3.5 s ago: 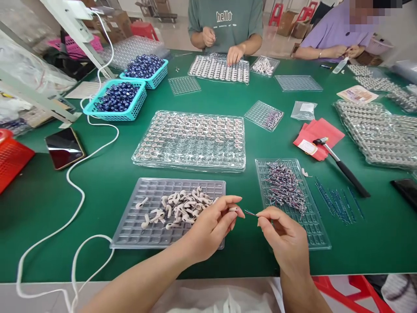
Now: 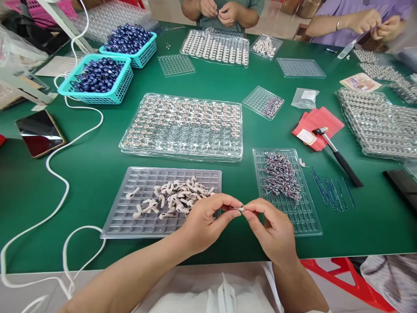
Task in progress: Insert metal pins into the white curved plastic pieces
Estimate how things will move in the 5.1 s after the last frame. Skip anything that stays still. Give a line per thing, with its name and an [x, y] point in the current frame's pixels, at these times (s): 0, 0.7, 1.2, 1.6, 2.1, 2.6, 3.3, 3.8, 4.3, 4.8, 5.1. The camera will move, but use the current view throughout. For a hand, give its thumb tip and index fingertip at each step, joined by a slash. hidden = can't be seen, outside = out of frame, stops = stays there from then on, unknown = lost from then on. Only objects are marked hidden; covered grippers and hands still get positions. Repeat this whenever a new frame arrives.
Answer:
white curved plastic piece: hidden hidden hidden hidden hidden hidden hidden hidden hidden [221, 123] [242, 163]
left hand: [237, 211]/[241, 210] [237, 213]/[241, 213] [238, 217]/[245, 217] [236, 216]/[243, 217] [236, 215]/[245, 216] [237, 215]/[245, 216] [193, 209]/[201, 206] [211, 131]/[210, 128] [215, 130]/[213, 132] [219, 126]/[216, 129] [245, 164]/[238, 154]
right hand: [247, 213]/[244, 213] [247, 217]/[244, 215] [248, 219]/[246, 219] [248, 218]/[245, 218] [248, 217]/[244, 216] [248, 217]/[243, 216] [268, 223]/[264, 201] [276, 212]/[270, 203] [300, 208]/[295, 202] [280, 194]/[276, 196] [287, 199]/[281, 198]

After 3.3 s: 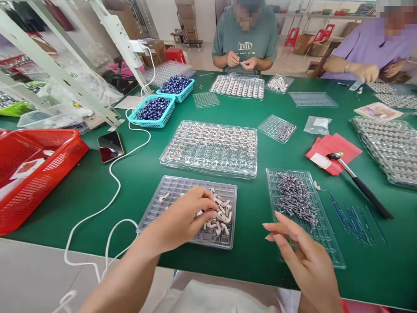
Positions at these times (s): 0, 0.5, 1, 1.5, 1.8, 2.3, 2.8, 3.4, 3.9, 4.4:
white curved plastic piece: hidden hidden hidden [238, 145] [256, 178] [263, 223] [259, 221] [255, 220] stops
thin metal pin with wires: hidden hidden hidden hidden [292, 212] [276, 225] [267, 223] [259, 221] [260, 226] [261, 225]
left hand: [214, 213]/[219, 212] [231, 150]/[230, 148] [233, 150]/[231, 151] [237, 147]/[234, 149] [259, 178]/[253, 170] [270, 225]/[268, 225] [262, 218]/[263, 223] [256, 220]/[257, 226] [258, 221]/[251, 228] [255, 220]/[249, 229]
right hand: [279, 236]/[276, 214] [288, 228]/[282, 219] [314, 229]/[309, 222] [294, 215]/[290, 217] [301, 219]/[295, 218] [292, 234]/[285, 231] [276, 231]/[275, 225] [264, 230]/[261, 223] [266, 228]/[263, 232] [267, 228]/[266, 233]

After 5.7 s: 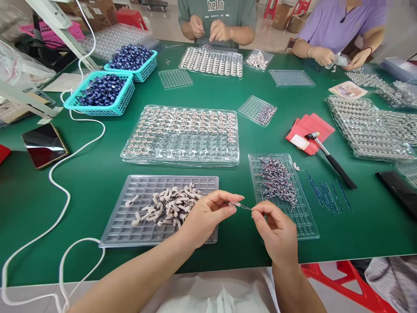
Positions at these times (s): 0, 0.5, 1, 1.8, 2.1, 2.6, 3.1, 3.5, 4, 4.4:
white curved plastic piece: [235, 203] [236, 204] [237, 205] [240, 208] [240, 207] [239, 207] [238, 209] [241, 209] [243, 213] [243, 213]
left hand: [236, 209]/[237, 202] [237, 209]/[237, 202] [237, 210]/[238, 208] [237, 212]/[244, 212] [236, 211]/[244, 211] [235, 210]/[244, 210] [236, 212]/[247, 211] [239, 212]/[241, 209] [239, 215]/[243, 213] [239, 215]/[243, 214]
right hand: [256, 212]/[254, 217] [254, 212]/[252, 217] [254, 213]/[251, 217] [251, 213]/[247, 215] [250, 213]/[245, 212] [249, 214]/[245, 213] [248, 214]/[242, 212] [249, 217]/[244, 210] [250, 217]/[247, 214] [251, 220]/[248, 215]

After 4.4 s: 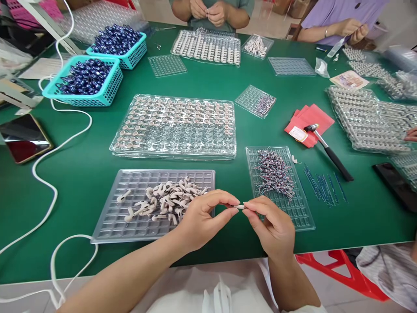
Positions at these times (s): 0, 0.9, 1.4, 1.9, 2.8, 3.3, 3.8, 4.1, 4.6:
thin metal pin with wires: hidden hidden hidden hidden hidden hidden [269, 200] [270, 202] [272, 208]
left hand: [235, 209]/[239, 208] [235, 212]/[242, 211] [236, 212]/[243, 213] [236, 212]/[242, 212] [177, 199]/[179, 184] [226, 213]/[233, 209] [235, 221]/[242, 219] [234, 218]/[241, 216] [237, 220]/[243, 209]
right hand: [248, 214]/[245, 209] [248, 214]/[243, 210] [246, 214]/[243, 211] [246, 214]/[242, 211] [296, 198]/[293, 194] [273, 190]/[270, 193] [275, 204]/[272, 206] [273, 208]/[268, 201] [276, 213]/[275, 209]

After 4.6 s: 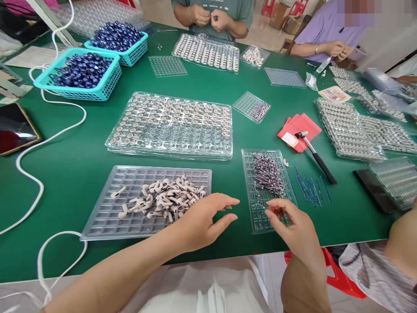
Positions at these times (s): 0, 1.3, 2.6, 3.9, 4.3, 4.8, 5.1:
thin metal pin with wires: [266, 207] [233, 209] [243, 215] [240, 207] [241, 224] [243, 203] [242, 202]
white curved plastic piece: hidden hidden hidden [224, 137] [230, 206] [232, 200] [231, 196]
left hand: [233, 216]/[239, 206] [230, 207]/[230, 214] [218, 199]/[212, 206] [228, 137]/[224, 140] [235, 208]/[237, 206] [236, 202]/[233, 202] [232, 194]/[234, 199]
right hand: [269, 211]/[268, 208] [238, 212]/[234, 211] [250, 216]/[248, 220] [249, 210]/[245, 214] [250, 224]/[249, 224] [253, 207]/[250, 208] [251, 205]/[248, 207]

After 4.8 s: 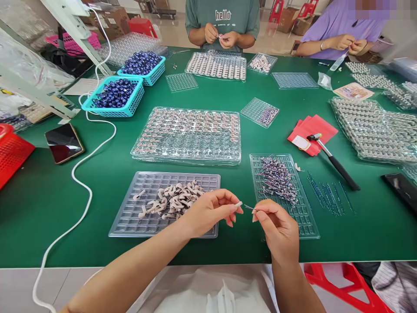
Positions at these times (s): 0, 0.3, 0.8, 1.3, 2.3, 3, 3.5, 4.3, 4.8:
left hand: [242, 206]/[239, 206] [238, 198]/[240, 203] [236, 200]/[239, 205] [237, 201]/[240, 206] [234, 205]/[240, 209] [235, 204]/[240, 208] [234, 207]/[241, 211] stops
right hand: [260, 212]/[256, 213] [258, 210]/[255, 212] [255, 210]/[252, 213] [255, 210]/[251, 213] [248, 213]/[242, 209] [249, 214]/[246, 212] [248, 215]/[243, 210] [247, 218]/[242, 213] [246, 217]/[244, 207]

